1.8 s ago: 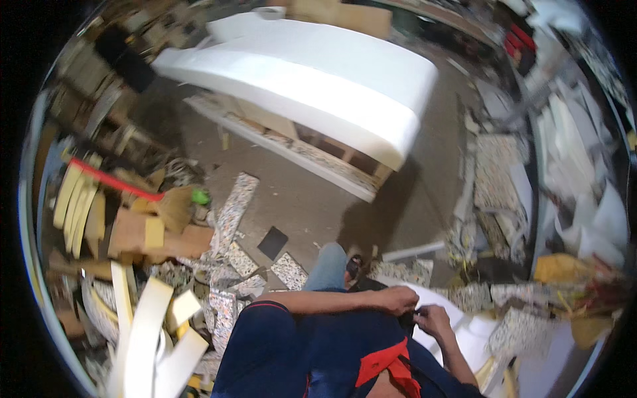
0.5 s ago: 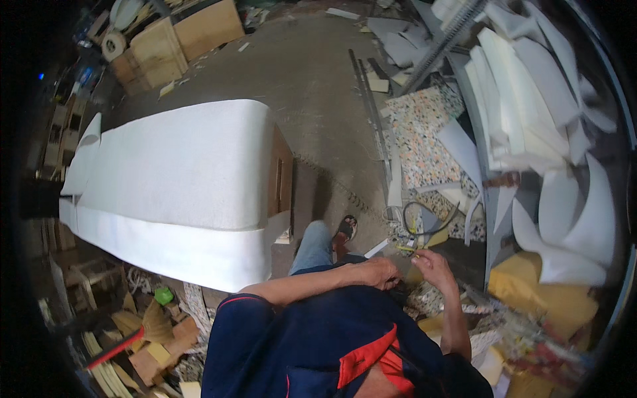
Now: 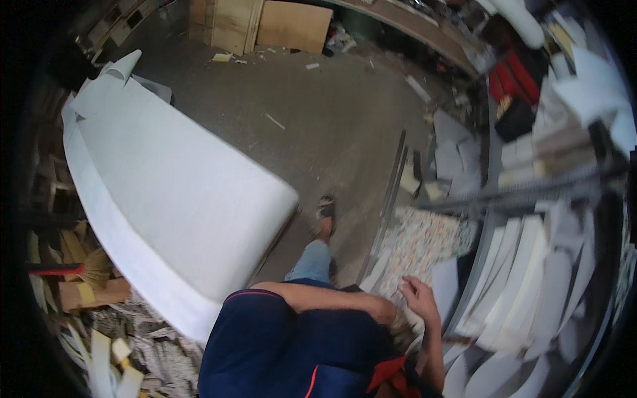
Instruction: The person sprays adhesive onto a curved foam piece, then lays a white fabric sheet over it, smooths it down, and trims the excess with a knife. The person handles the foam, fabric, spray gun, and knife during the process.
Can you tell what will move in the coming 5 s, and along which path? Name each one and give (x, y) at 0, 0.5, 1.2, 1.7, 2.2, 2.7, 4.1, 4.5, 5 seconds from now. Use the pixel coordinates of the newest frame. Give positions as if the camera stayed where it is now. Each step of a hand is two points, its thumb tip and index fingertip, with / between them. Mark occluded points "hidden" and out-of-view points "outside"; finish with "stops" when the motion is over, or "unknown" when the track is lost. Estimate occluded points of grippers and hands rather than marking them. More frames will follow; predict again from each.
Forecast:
left hand: (383, 327)/(383, 324) (417, 158)/(411, 157) (255, 56)/(256, 63) (196, 60)/(195, 67) (156, 42)/(154, 47) (166, 41)/(166, 46) (135, 83)/(137, 85) (146, 108)/(146, 114) (135, 113)/(137, 114)
right hand: (401, 287)/(405, 277) (445, 151)/(446, 151) (342, 38)/(344, 38) (262, 9)/(265, 11) (213, 9)/(215, 10) (141, 34)/(141, 36) (143, 97)/(143, 102) (155, 108)/(153, 114) (144, 115)/(145, 118)

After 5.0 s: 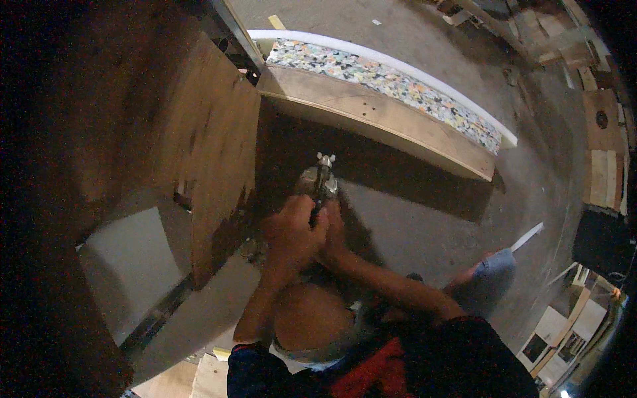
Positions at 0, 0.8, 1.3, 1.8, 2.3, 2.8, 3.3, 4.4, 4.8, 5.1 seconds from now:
metal spray gun with canister: (320, 181) (307, 121) (307, 109) (314, 110) (328, 118) (349, 121) (413, 161) (473, 202) (474, 219) (473, 228)
left hand: (323, 212)/(310, 207) (206, 180)/(197, 196) (207, 182)/(196, 185) (205, 180)/(195, 179) (206, 180)/(199, 190) (203, 180)/(198, 192) (193, 175)/(193, 188) (181, 172)/(179, 180) (175, 174)/(175, 179) (178, 178)/(177, 177)
right hand: (314, 212)/(313, 202) (300, 119)/(317, 104) (296, 93)/(310, 101) (306, 90)/(317, 103) (324, 97)/(329, 115) (358, 98)/(351, 116) (437, 135)/(423, 145) (500, 183)/(488, 192) (503, 206)/(488, 209) (493, 211)/(481, 220)

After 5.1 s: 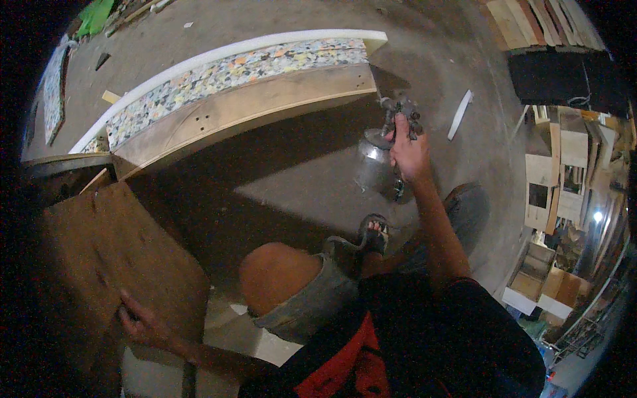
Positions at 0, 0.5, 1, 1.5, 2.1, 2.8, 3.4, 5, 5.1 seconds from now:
metal spray gun with canister: (386, 145) (292, 162) (182, 201) (190, 186) (320, 148) (318, 152) (313, 148) (205, 270) (205, 270)
left hand: (123, 293)/(125, 290) (130, 294)/(131, 290) (130, 291)/(139, 293) (129, 293)/(137, 296) (129, 287)/(130, 285) (124, 286)/(128, 283) (122, 282)/(126, 281) unknown
right hand: (397, 117)/(391, 133) (296, 140)/(295, 144) (181, 182)/(194, 190) (188, 171)/(202, 177) (320, 131)/(326, 142) (318, 125)/(322, 134) (324, 129)/(320, 144) (190, 293)/(164, 278) (164, 332)/(132, 313)

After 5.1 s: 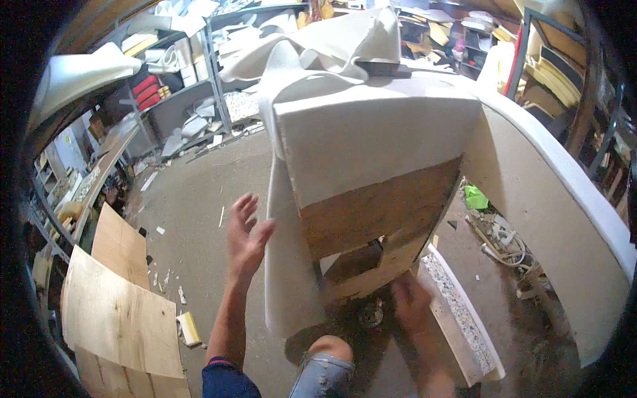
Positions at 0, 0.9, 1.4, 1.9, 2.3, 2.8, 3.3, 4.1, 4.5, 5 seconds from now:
white fabric sheet: (323, 50) (184, 143) (356, 309) (410, 390) outside outside outside outside outside outside
white fabric offcut: (286, 259) (241, 221) (217, 374) (300, 361) (289, 348) (407, 338) (385, 391) outside (421, 397) (437, 366)
left hand: (271, 224)/(248, 199) (126, 175)/(134, 162) outside outside outside/(344, 387) (381, 378)/(393, 362) (497, 374)/(518, 335) (393, 367)/(414, 354) (397, 361)/(414, 357) (452, 307)/(443, 309)
right hand: (394, 291)/(400, 278) outside (533, 185)/(542, 159) unknown

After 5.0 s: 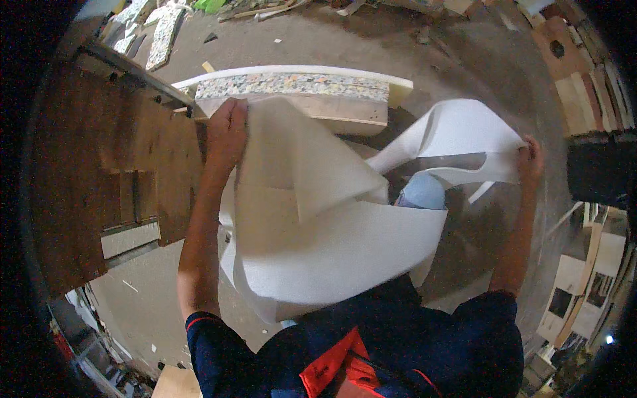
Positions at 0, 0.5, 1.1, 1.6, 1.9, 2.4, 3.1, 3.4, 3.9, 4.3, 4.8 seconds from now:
white fabric sheet: (358, 209) (505, 212) (569, 258) (586, 218) (580, 214) (572, 217) (404, 126) (388, 139) (296, 157) (306, 151) (303, 141)
white fabric offcut: (294, 174) (316, 172) (560, 186) (438, 216) (452, 205) (390, 204) stops
left hand: (239, 104)/(240, 114) (301, 104)/(281, 100) (546, 123)/(534, 109) (422, 218)/(415, 209) (449, 181)/(441, 162) (500, 173)/(493, 180) (352, 97)/(355, 93) (338, 131)/(342, 129) (229, 163)/(229, 155) (205, 153)/(205, 143) (202, 148)/(201, 143)
right hand: (526, 147)/(528, 136) (584, 190)/(591, 194) unknown

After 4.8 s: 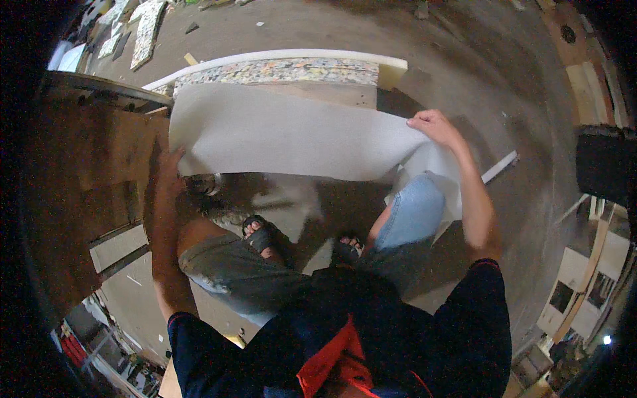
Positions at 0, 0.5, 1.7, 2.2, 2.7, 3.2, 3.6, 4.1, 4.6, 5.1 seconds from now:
white fabric sheet: (294, 134) (283, 137) (300, 99) (282, 128) (279, 127) (286, 101) (277, 102) (279, 98) (280, 95) (278, 93)
left hand: (193, 146)/(193, 141) (198, 159)/(203, 154) (188, 132)/(189, 129) (199, 125)/(199, 126) (187, 131)/(187, 132) (190, 109)/(189, 111) (193, 111)/(191, 113) (198, 109)/(195, 111) stops
right hand: (414, 125)/(421, 132) (408, 144)/(418, 136) (446, 88)/(458, 97) (462, 100)/(471, 109) (494, 119)/(500, 125) (473, 86)/(479, 84) (468, 81)/(474, 80) (470, 84)/(475, 85) (468, 89)/(473, 87) (463, 84)/(469, 84)

